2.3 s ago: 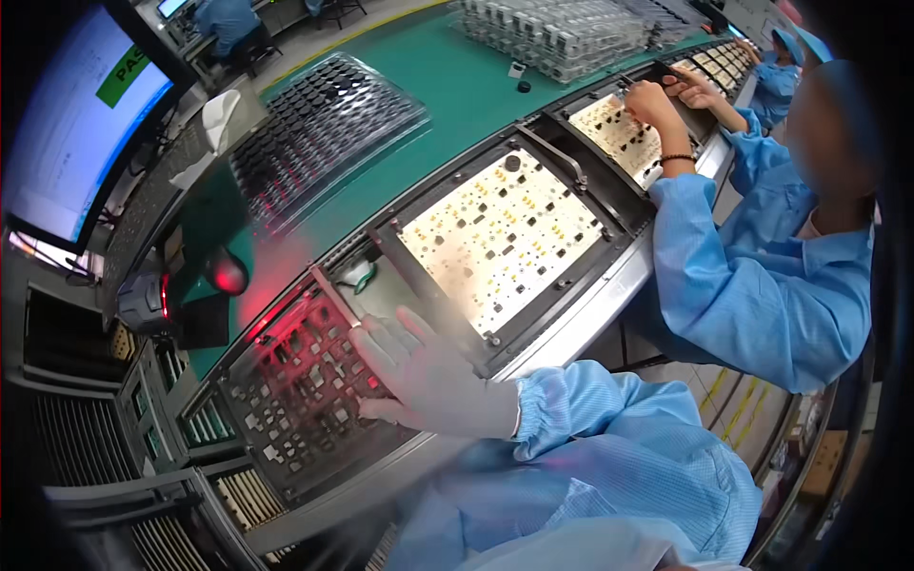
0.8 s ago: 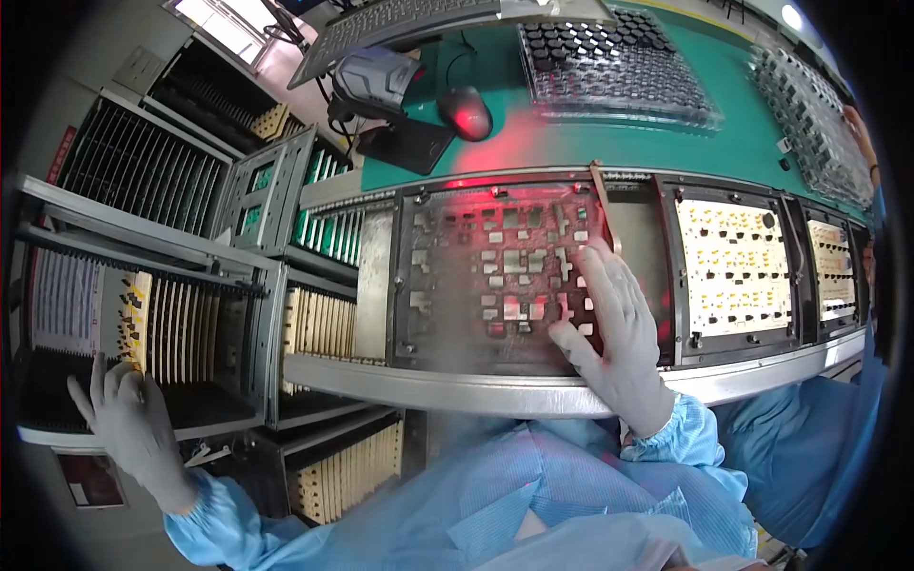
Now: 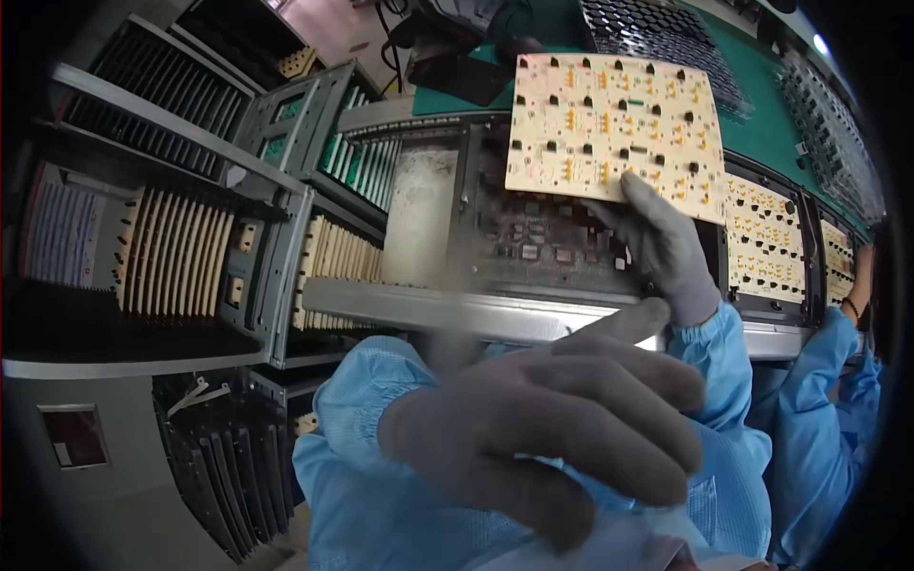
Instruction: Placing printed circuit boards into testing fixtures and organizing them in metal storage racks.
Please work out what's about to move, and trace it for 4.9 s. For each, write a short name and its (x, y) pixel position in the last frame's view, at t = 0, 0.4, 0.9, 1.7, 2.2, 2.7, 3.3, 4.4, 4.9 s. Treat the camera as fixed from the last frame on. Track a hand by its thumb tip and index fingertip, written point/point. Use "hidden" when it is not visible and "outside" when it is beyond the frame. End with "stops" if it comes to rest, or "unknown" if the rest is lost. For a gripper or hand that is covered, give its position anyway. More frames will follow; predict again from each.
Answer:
cream printed circuit board: (614, 131) (593, 140) (554, 122) (596, 267) (585, 205) (600, 205) (604, 208) (602, 210) (612, 208)
black board fixture: (560, 228) (560, 228) (560, 228) (560, 228) (560, 228) (560, 228) (607, 212) (602, 215) (610, 214)
left hand: (590, 522)/(638, 476) outside/(593, 542) (495, 255)/(553, 232) (493, 243)/(524, 215) (520, 287)/(522, 252) (504, 263)/(504, 216) (538, 199)/(537, 165) (539, 126)/(525, 119) (549, 136)/(540, 127)
right hand: (638, 177)/(606, 154) (683, 128)/(632, 108) (643, 70)/(576, 76) (634, 159)/(590, 160) (629, 287)/(632, 221) (637, 270)/(637, 227) (671, 162)/(674, 138) (640, 155)/(649, 148) (583, 233)/(585, 182)

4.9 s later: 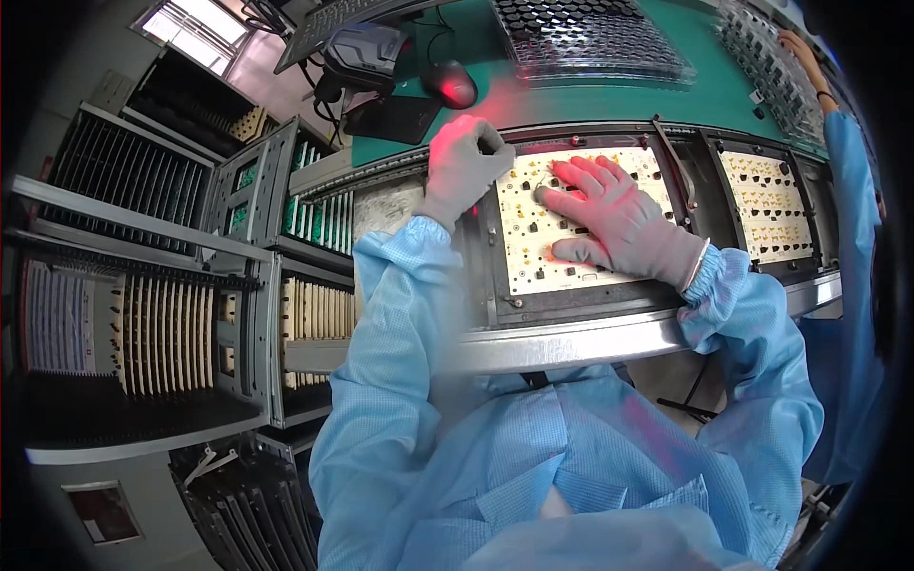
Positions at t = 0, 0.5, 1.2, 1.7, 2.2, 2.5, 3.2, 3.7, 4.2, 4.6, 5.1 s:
cream printed circuit board: (586, 217) (594, 214) (606, 214) stops
black board fixture: (586, 223) (594, 213) (603, 222) (602, 220) (593, 222) (595, 215) (609, 218) stops
small round black component: hidden hidden hidden hidden hidden hidden hidden hidden (568, 15) (665, 163) (661, 158)
left hand: (507, 149)/(496, 141) (513, 147)/(511, 138) (518, 290)/(527, 278) (533, 270)/(550, 255) (523, 278)/(536, 269) (608, 303)/(620, 273) (555, 213)/(553, 168) (541, 207)/(526, 162) (543, 207)/(531, 166) (539, 208)/(530, 163) (533, 205)/(525, 161)
right hand: (558, 251)/(553, 193) (557, 238)/(550, 181) (708, 272)/(703, 257) (703, 265)/(700, 248) (704, 279)/(697, 259) (703, 282)/(696, 266) (672, 130)/(663, 110) (515, 27)/(508, 17) (566, 31)/(562, 25) (679, 172)/(659, 143) (678, 161)/(648, 132)

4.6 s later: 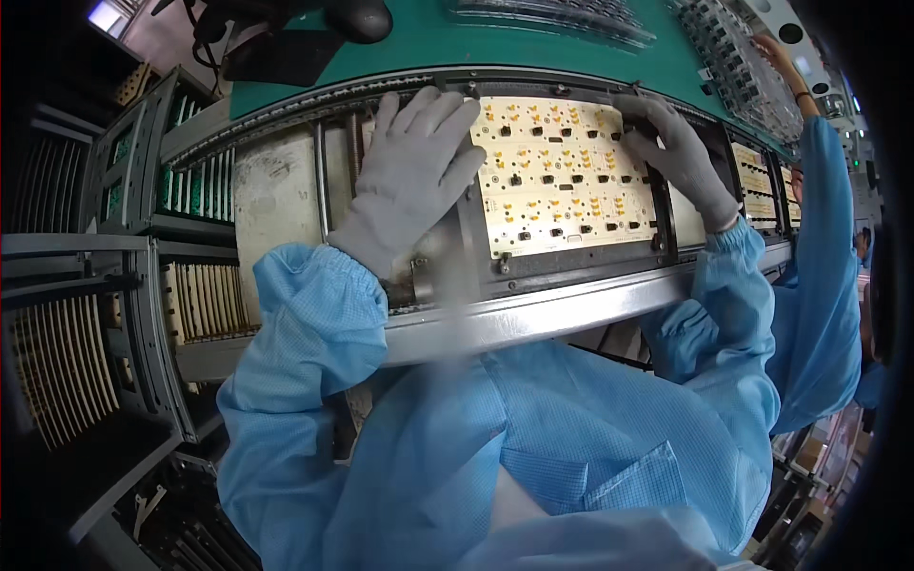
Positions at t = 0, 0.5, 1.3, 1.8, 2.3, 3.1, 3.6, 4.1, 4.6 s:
black board fixture: hidden hidden hidden hidden (153, 499) (214, 458) (296, 236) (329, 200) (299, 198)
left hand: (480, 159)/(473, 106) (472, 156)/(466, 104) (459, 148)/(447, 93) (135, 538)/(108, 535) (182, 558)/(182, 548) outside/(174, 564) (174, 275)/(181, 241) (231, 188)/(245, 175) (212, 178)/(244, 161)
right hand: (635, 135)/(619, 102) (634, 123)/(608, 89) (618, 119)/(607, 68) (425, 277)/(413, 243) (271, 435)/(245, 419) (249, 445)/(216, 389) (378, 213)/(408, 120) (406, 229)/(438, 138) (362, 261)/(391, 157)

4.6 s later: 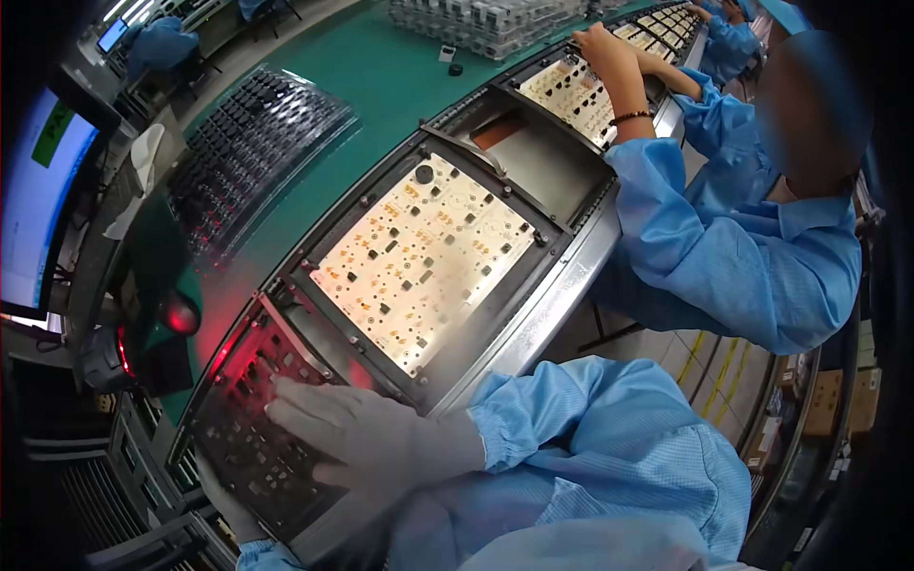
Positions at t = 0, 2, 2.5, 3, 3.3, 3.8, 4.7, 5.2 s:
black board fixture: (271, 421) (274, 420) (278, 410) (280, 411) (298, 384) stops
cream printed circuit board: hidden hidden hidden hidden (243, 463) (223, 351) (226, 357) (320, 468)
left hand: (198, 457)/(211, 428) outside unknown
right hand: (322, 473)/(274, 403) (329, 482)/(281, 440) (324, 499)/(272, 453) (321, 532)/(264, 493) (300, 551)/(261, 501) (270, 361)/(255, 363) (189, 277)/(194, 285) (241, 372)/(269, 415)

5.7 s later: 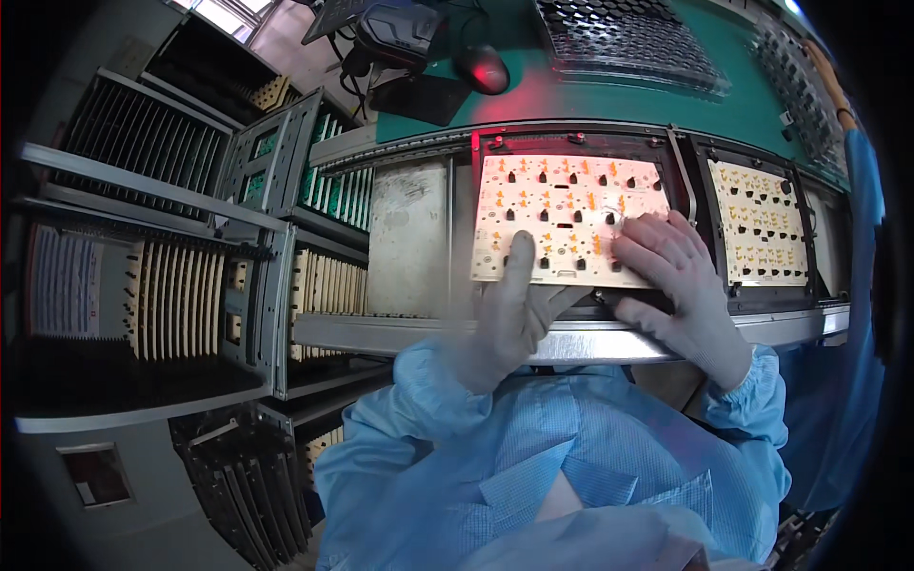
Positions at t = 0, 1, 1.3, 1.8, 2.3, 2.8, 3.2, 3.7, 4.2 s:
black board fixture: (574, 221) (574, 221) (574, 221) (600, 217) (603, 218) (609, 219) stops
cream printed circuit board: (571, 221) (594, 214) (597, 213) (606, 213) (607, 214) (611, 214) (611, 205) stops
left hand: (532, 239)/(562, 214) (552, 278)/(550, 223) (554, 266)/(545, 205) (529, 182)/(517, 151) (521, 152)/(511, 147) (527, 189)/(521, 169) (534, 275)/(542, 264) (540, 276)/(548, 259) (537, 260)/(550, 241)
right hand: (627, 306)/(625, 239) (649, 286)/(643, 239) (644, 288)/(640, 257) (668, 159)/(667, 131) (662, 140)/(677, 147) (680, 274)/(714, 281) (670, 153)/(680, 149) (642, 91)/(640, 79) (610, 51)/(614, 45)

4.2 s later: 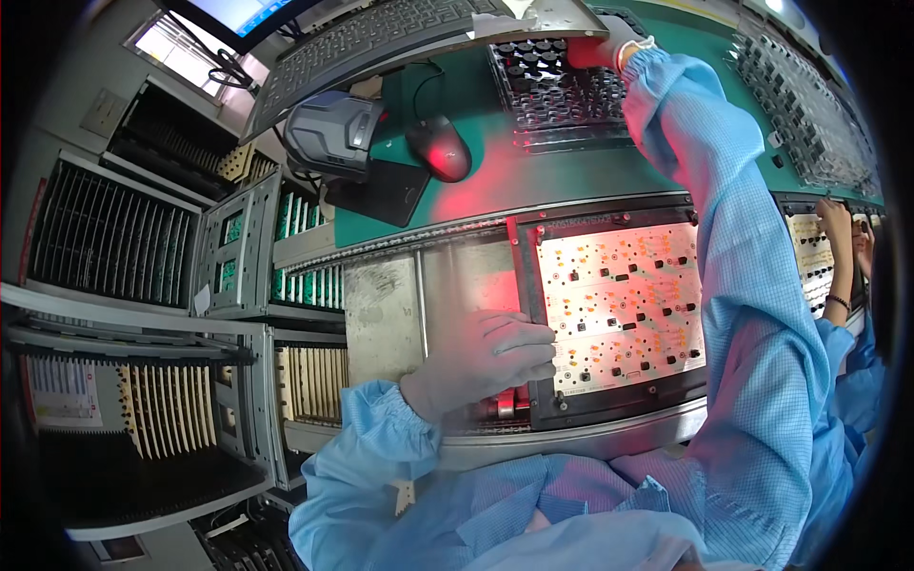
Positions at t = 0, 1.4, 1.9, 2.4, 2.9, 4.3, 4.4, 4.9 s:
black board fixture: (626, 311) (647, 306) (647, 306) (647, 306) hidden hidden hidden hidden
left hand: (538, 369)/(553, 350) (537, 355)/(543, 340) (533, 354)/(536, 338) (527, 328)/(528, 313) (383, 461)/(370, 462) outside outside unknown
right hand: (605, 72)/(609, 64) (709, 231)/(689, 189) (715, 234)/(686, 190) (750, 275)/(756, 219) (429, 504)/(409, 505) outside outside outside

